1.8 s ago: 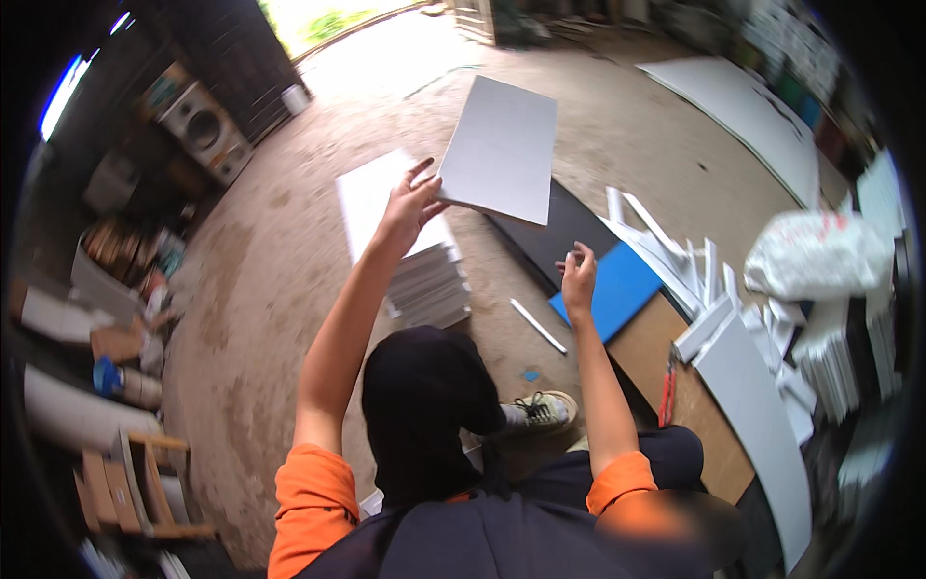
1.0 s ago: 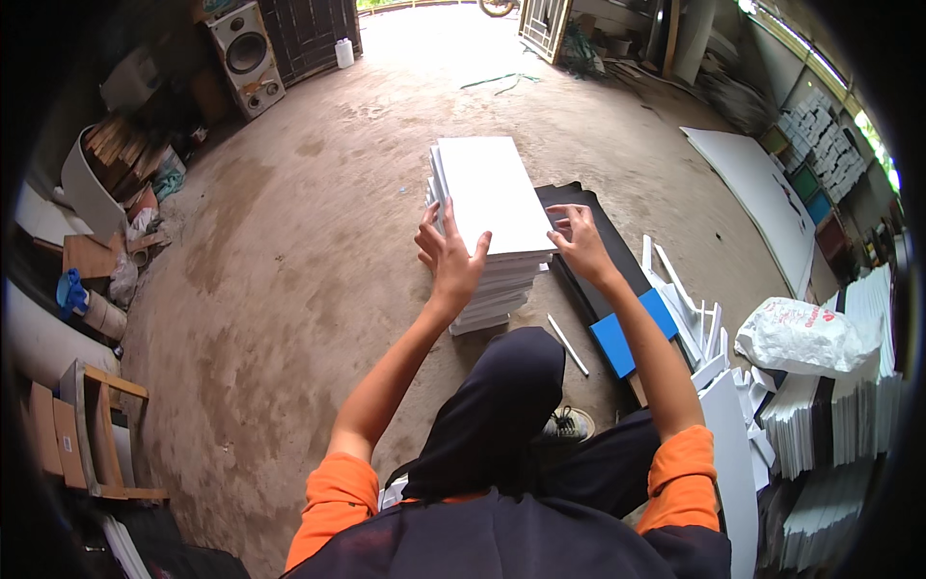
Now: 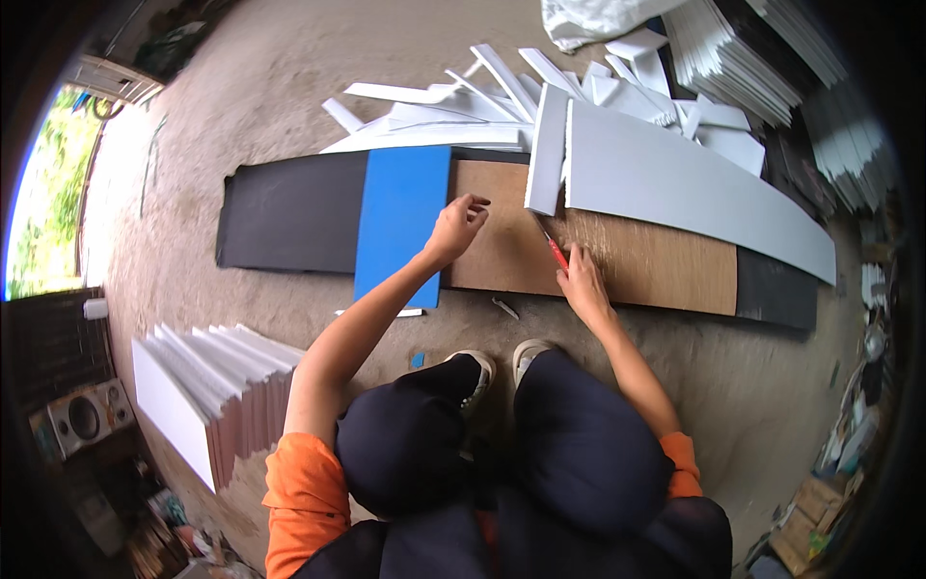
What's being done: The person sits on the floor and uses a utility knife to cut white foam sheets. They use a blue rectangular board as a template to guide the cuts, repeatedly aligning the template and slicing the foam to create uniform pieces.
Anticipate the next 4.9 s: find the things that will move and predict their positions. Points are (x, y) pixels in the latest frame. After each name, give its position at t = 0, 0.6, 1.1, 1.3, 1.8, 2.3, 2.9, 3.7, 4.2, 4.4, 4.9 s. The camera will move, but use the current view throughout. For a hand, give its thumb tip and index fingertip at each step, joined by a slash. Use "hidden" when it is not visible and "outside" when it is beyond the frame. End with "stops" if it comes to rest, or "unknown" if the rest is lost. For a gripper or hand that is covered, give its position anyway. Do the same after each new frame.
red utility knife: (556, 249) (641, 295) (650, 289) (644, 284) (594, 260) (603, 245) (614, 229) (621, 241) (621, 241) (621, 241) (630, 227)
blue rectangular template board: (402, 224) (402, 224) (402, 224) (402, 224) (402, 224) (402, 224) (402, 224) (402, 224) (326, 225) (351, 221) (502, 222)
long white foam sheet: (694, 188) (694, 188) (699, 214) (672, 248) (636, 242) (622, 240) (622, 240) (622, 240) (608, 232) (627, 233) (627, 233)
narrow white foam offcut strip: (547, 149) (557, 111) stops
left hand: (485, 216)/(485, 206) (541, 177)/(547, 158) (576, 216)/(561, 177) (534, 266)/(513, 230) (437, 255)/(436, 225) (491, 208)/(486, 177) (579, 166)/(564, 146) (376, 260)/(342, 252) (282, 262)/(291, 254) (278, 222)/(293, 225) (419, 181)/(427, 193)
right hand: (559, 271)/(569, 250) (644, 311)/(635, 330) (650, 294)/(644, 291) (642, 287)/(647, 262) (592, 265)/(594, 240) (609, 262)/(615, 236) (608, 250)/(627, 224) (480, 245)/(484, 208) (466, 249)/(472, 210) (526, 209)/(538, 184) (630, 247)/(646, 220)

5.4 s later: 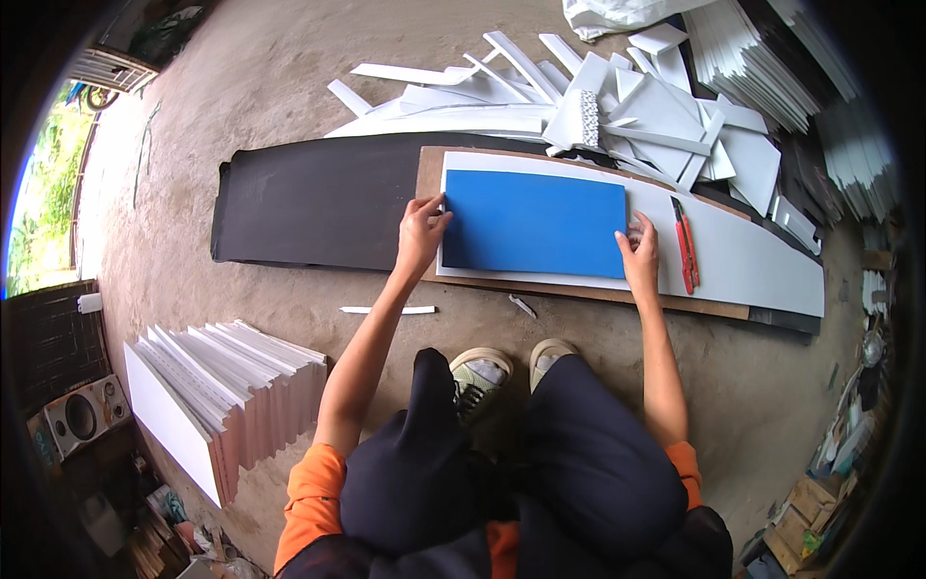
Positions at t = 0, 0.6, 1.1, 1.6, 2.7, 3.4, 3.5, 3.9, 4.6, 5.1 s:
left hand: (449, 215)/(444, 192) (445, 227)/(443, 200) (445, 230)/(442, 201) (454, 239)/(443, 206) (478, 281)/(445, 207) (476, 221)/(445, 177) (479, 221)/(464, 178) (557, 286)/(564, 220) (591, 291)/(605, 226) unknown
right hand: (618, 234)/(637, 211) (614, 246)/(635, 216) (613, 248)/(634, 214) (610, 251)/(629, 215) (599, 251)/(620, 208) (609, 250)/(626, 212) (611, 251)/(629, 214) (599, 253)/(622, 216) (619, 254)/(631, 229) (662, 251)/(677, 235)

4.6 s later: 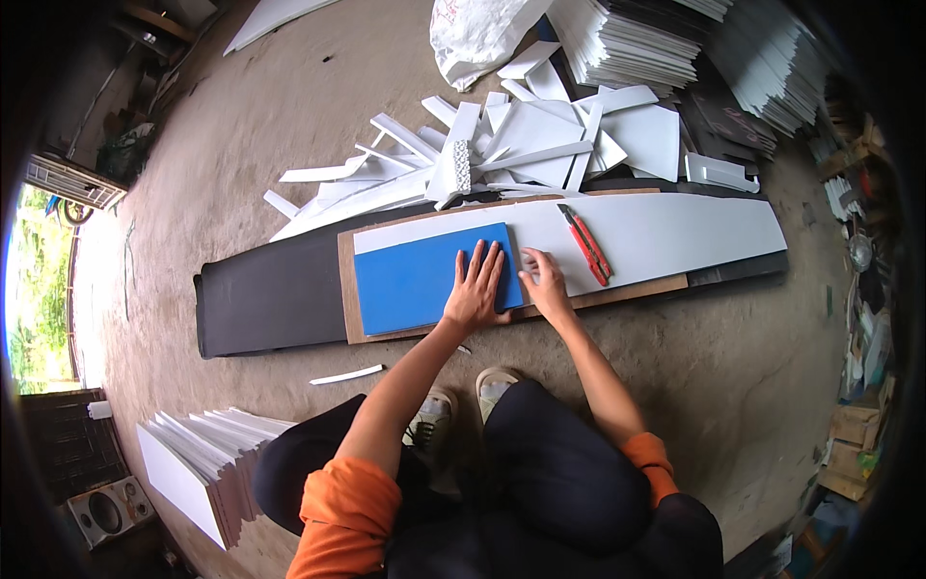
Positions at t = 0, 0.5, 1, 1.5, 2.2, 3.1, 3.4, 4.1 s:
red utility knife: (586, 245) (577, 238) (515, 238) (520, 254) (531, 281) (539, 328) (550, 294) (524, 243)
blue rectangular template board: (437, 278) (437, 276) (437, 274) (437, 272) (437, 272) (437, 270) (438, 270) (428, 248)
right hand: (527, 273)/(529, 248) (574, 256)/(584, 236) (517, 251)/(527, 240) (511, 239)/(522, 233) (521, 268)/(532, 269) (534, 328)/(541, 321) (545, 281)/(551, 283) (517, 247)/(520, 252)

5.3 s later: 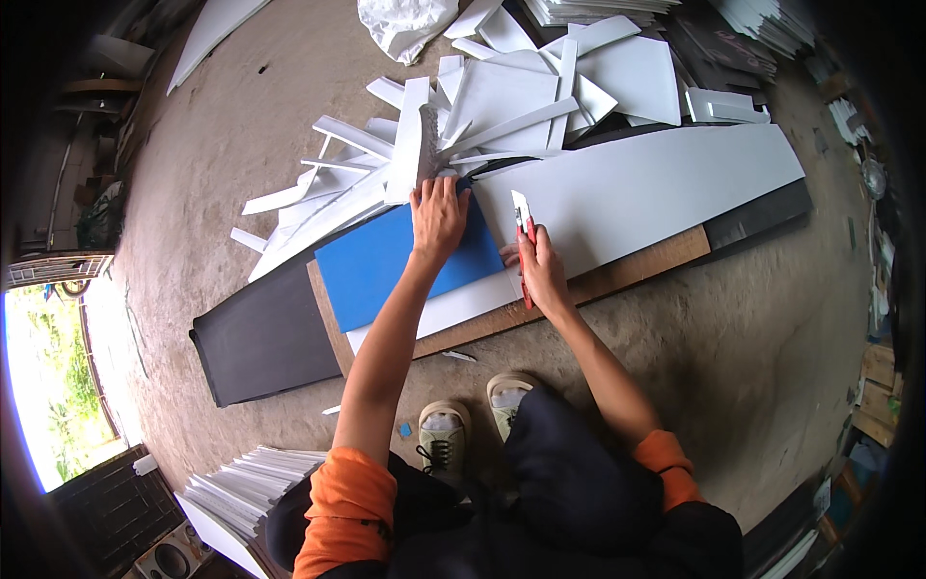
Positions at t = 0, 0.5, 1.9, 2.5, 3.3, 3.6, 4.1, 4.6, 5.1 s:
red utility knife: (527, 245) (527, 242) (509, 251) (498, 211) (498, 238) (535, 310) (541, 309) (546, 282) (543, 254)
blue rectangular template board: (407, 258) (409, 256) (406, 266) (410, 262) (404, 263) (412, 264) (409, 262) (310, 288) (285, 293)
left hand: (468, 193)/(457, 178) (464, 187)/(452, 179) (464, 188)/(455, 191) (465, 184)/(458, 193) (463, 184)/(456, 192) (463, 183)/(454, 190) (514, 282)/(511, 251) (389, 283)/(388, 260) (476, 229)/(455, 195)
right hand: (522, 237)/(523, 240) (520, 237)/(524, 242) (504, 247)/(513, 252) (495, 217)/(506, 213) (502, 237)/(510, 241) (535, 319)/(544, 317) (537, 319)/(550, 314) (538, 287)/(535, 268) (541, 269)/(541, 233)

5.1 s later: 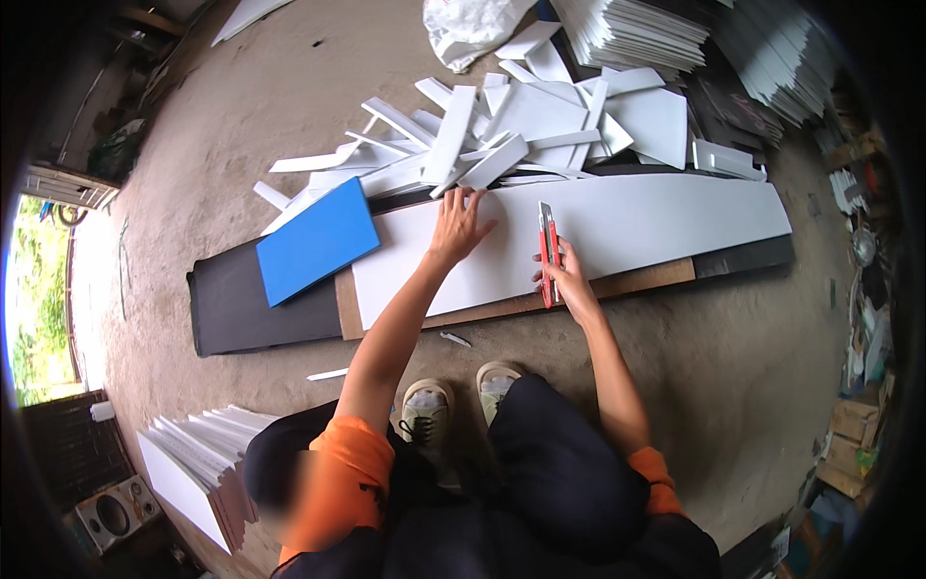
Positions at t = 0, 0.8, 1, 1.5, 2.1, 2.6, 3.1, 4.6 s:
red utility knife: (550, 255) (613, 265) (605, 248) (585, 283) (572, 291) (558, 287) (544, 273) (550, 297)
blue rectangular template board: (318, 242) (318, 242) (318, 242) (318, 242) (318, 242) (318, 242) (318, 242) (297, 255)
long white foam sheet: (570, 232) (592, 224) (597, 196) (598, 200) (596, 202) (596, 210) (584, 208) (659, 174)
left hand: (493, 223)/(482, 190) (518, 210)/(509, 176) (525, 189)/(521, 156) (530, 204)/(525, 190) (532, 208)/(529, 191) (539, 227)/(535, 209) (538, 216)/(532, 186) (366, 278)/(362, 239)
right hand: (547, 266)/(551, 236) (600, 272)/(604, 262) (592, 249)/(599, 243) (574, 273)/(585, 267) (570, 281)/(575, 278) (555, 278)/(564, 273) (539, 283)/(548, 278) (553, 250)/(543, 261)

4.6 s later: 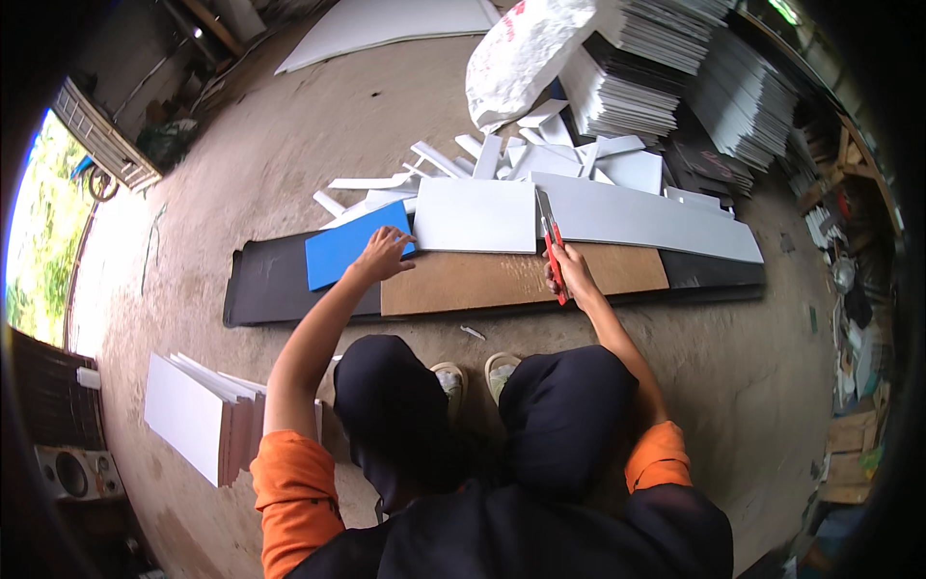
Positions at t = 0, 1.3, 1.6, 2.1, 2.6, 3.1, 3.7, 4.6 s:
red utility knife: (554, 252) (536, 250) (521, 270) stops
blue rectangular template board: (354, 245) (339, 262) (335, 268) (365, 254) (453, 256) (453, 261) (444, 256) (429, 237)
white rectangular foam piece: (475, 216) (475, 216) (475, 216) (475, 216) (475, 216) (449, 239) (436, 227) (443, 191)
left hand: (410, 267)/(412, 238) (385, 281)/(359, 275) (344, 294)/(327, 305) (377, 275)/(377, 279) (400, 261)/(382, 249) (394, 246)/(379, 249) (381, 265)/(367, 249) (425, 208)/(427, 186)
right hand: (555, 246)/(548, 257) (543, 266)/(549, 255) (481, 254)/(477, 233) (419, 238)/(432, 232) (510, 254)/(518, 242) (508, 237)/(520, 236) (501, 251)/(511, 244) (466, 204)/(474, 160)

